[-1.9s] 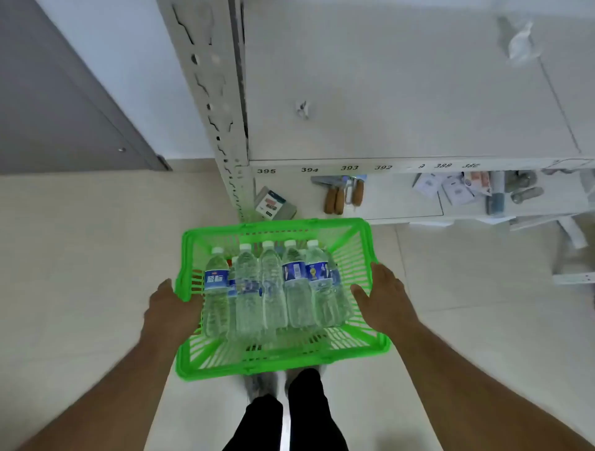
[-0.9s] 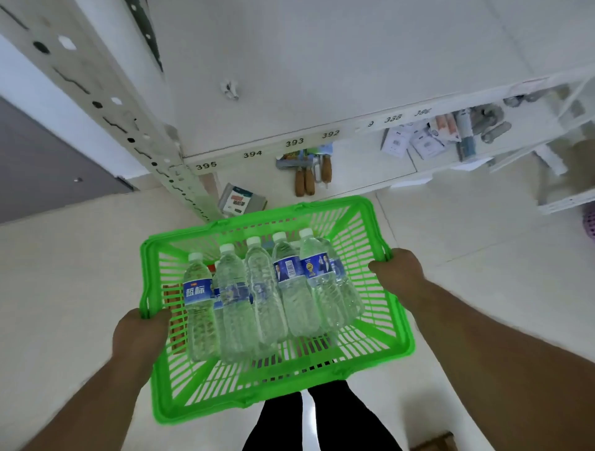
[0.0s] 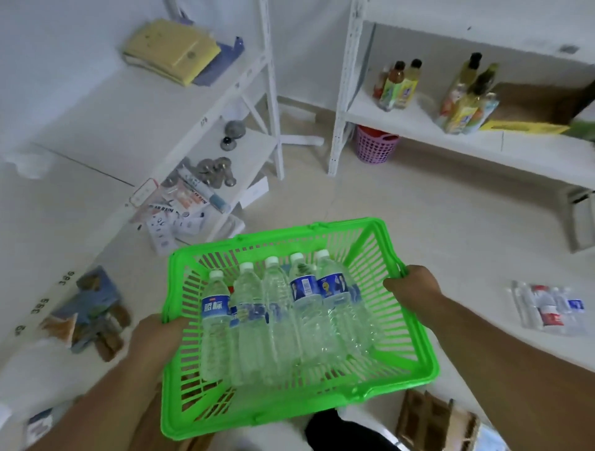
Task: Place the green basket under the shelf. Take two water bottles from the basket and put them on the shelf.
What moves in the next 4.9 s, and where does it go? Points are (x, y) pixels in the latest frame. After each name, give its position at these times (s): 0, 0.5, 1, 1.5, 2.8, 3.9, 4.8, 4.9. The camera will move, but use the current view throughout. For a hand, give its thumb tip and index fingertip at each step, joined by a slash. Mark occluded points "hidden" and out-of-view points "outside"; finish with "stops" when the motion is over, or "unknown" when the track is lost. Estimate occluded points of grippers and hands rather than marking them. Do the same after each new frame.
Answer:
green plastic basket: (297, 327) (379, 224) (391, 179) (378, 188) (369, 199) stops
clear water bottle with white cap: (250, 323) (250, 323) (250, 323) (250, 323) (250, 323) (356, 174) (398, 5) outside
clear water bottle with white cap: (282, 316) (282, 316) (282, 316) (282, 316) (282, 316) (364, 182) outside outside
left hand: (191, 319)/(188, 330) (304, 190)/(300, 196) (340, 140)/(335, 144) (340, 160)/(335, 164) (358, 186)/(349, 186) (355, 192)/(351, 190) (388, 55)/(387, 44) (396, 34)/(394, 20)
right hand: (385, 285)/(393, 288) (465, 215)/(471, 218) (461, 179)/(465, 180) (427, 188)/(430, 188) (369, 179)/(370, 181) (358, 186)/(367, 189) (429, 1)/outside outside

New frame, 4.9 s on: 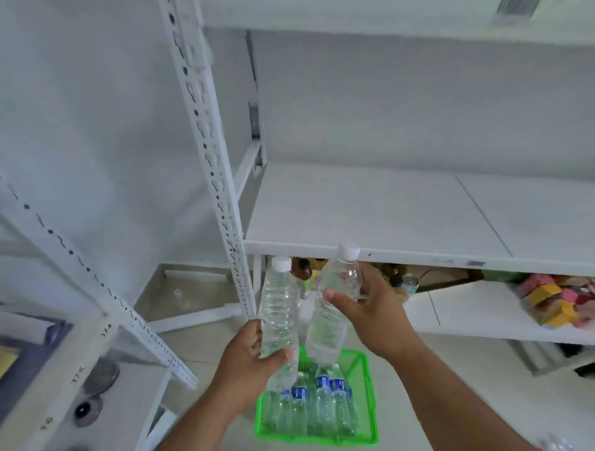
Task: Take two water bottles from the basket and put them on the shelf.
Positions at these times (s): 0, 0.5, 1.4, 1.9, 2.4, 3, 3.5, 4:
clear water bottle with white cap: (280, 321) (304, 277) (297, 198) (289, 167) (281, 155) stops
clear water bottle with white cap: (334, 305) (372, 255) (348, 189) (327, 164) (309, 154) (307, 153) stops
left hand: (290, 355)/(281, 333) (316, 322)/(307, 290) (309, 213)/(300, 198) (302, 179)/(290, 174) (291, 165)/(283, 155) (288, 166)/(274, 157) (300, 195)/(293, 172) (318, 254)/(309, 231)
right hand: (327, 294)/(338, 270) (378, 242)/(388, 218) (345, 164)/(356, 152) (321, 143)/(331, 133) (304, 137)/(316, 129) (305, 142)/(321, 142) (318, 192)/(330, 177) (337, 260)/(345, 241)

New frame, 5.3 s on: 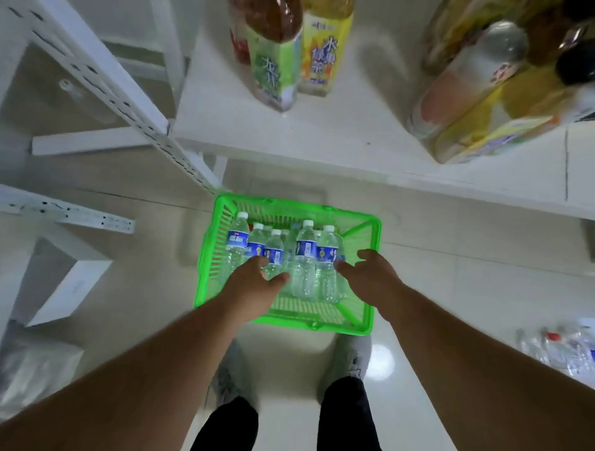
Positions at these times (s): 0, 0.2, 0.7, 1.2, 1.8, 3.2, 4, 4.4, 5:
left hand: (289, 273)/(267, 259) (305, 271)/(282, 259) (315, 268)/(296, 270) (307, 277)/(295, 267) unknown
right hand: (334, 258)/(356, 254) (332, 254)/(346, 260) (317, 249)/(329, 254) (326, 249)/(331, 244) unknown

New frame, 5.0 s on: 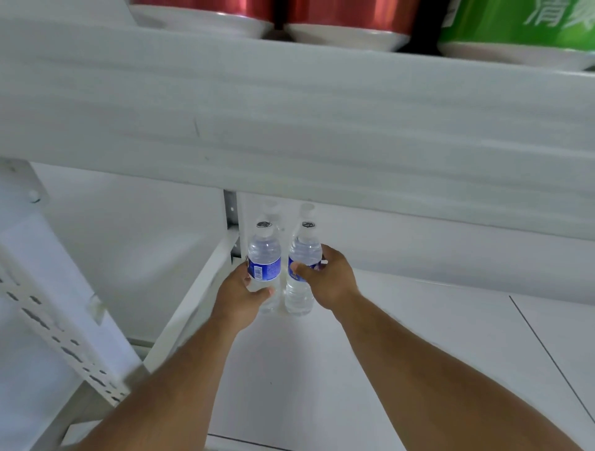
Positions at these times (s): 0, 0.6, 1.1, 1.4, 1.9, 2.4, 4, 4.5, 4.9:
water bottle with blue label: (303, 268) (304, 267) (303, 251) stops
left hand: (273, 289)/(266, 268) (269, 300)/(254, 271) (254, 391)/(250, 332) outside/(233, 408) outside outside outside outside outside
right hand: (294, 266)/(300, 257) (295, 274)/(313, 260) (287, 388)/(317, 337) outside/(304, 410) outside outside outside outside outside

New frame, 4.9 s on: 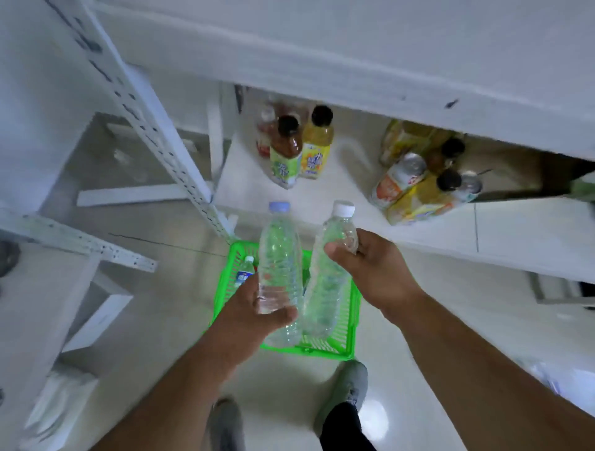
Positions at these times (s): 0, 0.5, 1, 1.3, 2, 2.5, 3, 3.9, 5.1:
clear water bottle with blue cap: (280, 274) hidden hidden hidden hidden outside outside outside outside
clear water bottle with white cap: (330, 270) hidden hidden hidden hidden outside outside outside outside

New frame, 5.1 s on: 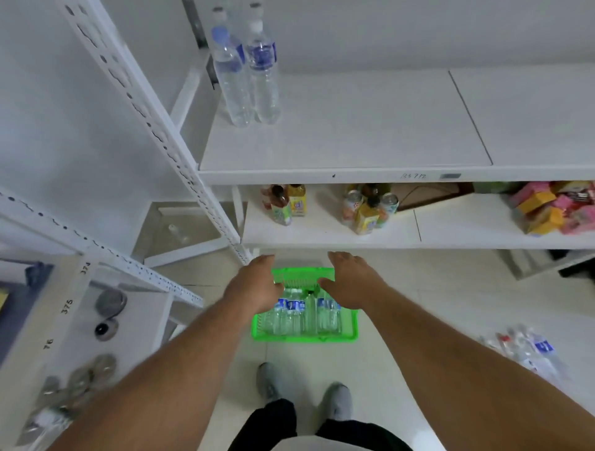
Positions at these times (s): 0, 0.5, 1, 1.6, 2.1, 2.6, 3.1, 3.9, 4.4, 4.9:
water bottle with blue label: (268, 295) (268, 295) (268, 295) (268, 295) (271, 298) (274, 302) (279, 303) (235, 258) (222, 219) (251, 177)
water bottle with blue label: (296, 312) (296, 312) (296, 312) (296, 312) (294, 311) (300, 313) (305, 302) (285, 237) (281, 189) (302, 133)
left hand: (282, 284)/(272, 253) (262, 308)/(254, 285) (263, 305)/(254, 295) (276, 310)/(266, 306) (276, 308)/(268, 307) (281, 311)/(270, 312) (286, 312)/(274, 312) (247, 283)/(239, 266) (240, 258)/(225, 226) (264, 213)/(253, 184)
right hand: (318, 278)/(331, 250) (313, 306)/(331, 289) (293, 299)/(309, 289) (292, 305)/(303, 303) (290, 300)/(296, 303) (292, 302)/(301, 306) (298, 291)/(303, 291) (274, 223)/(283, 221) (268, 170)/(276, 157) (289, 119)/(296, 104)

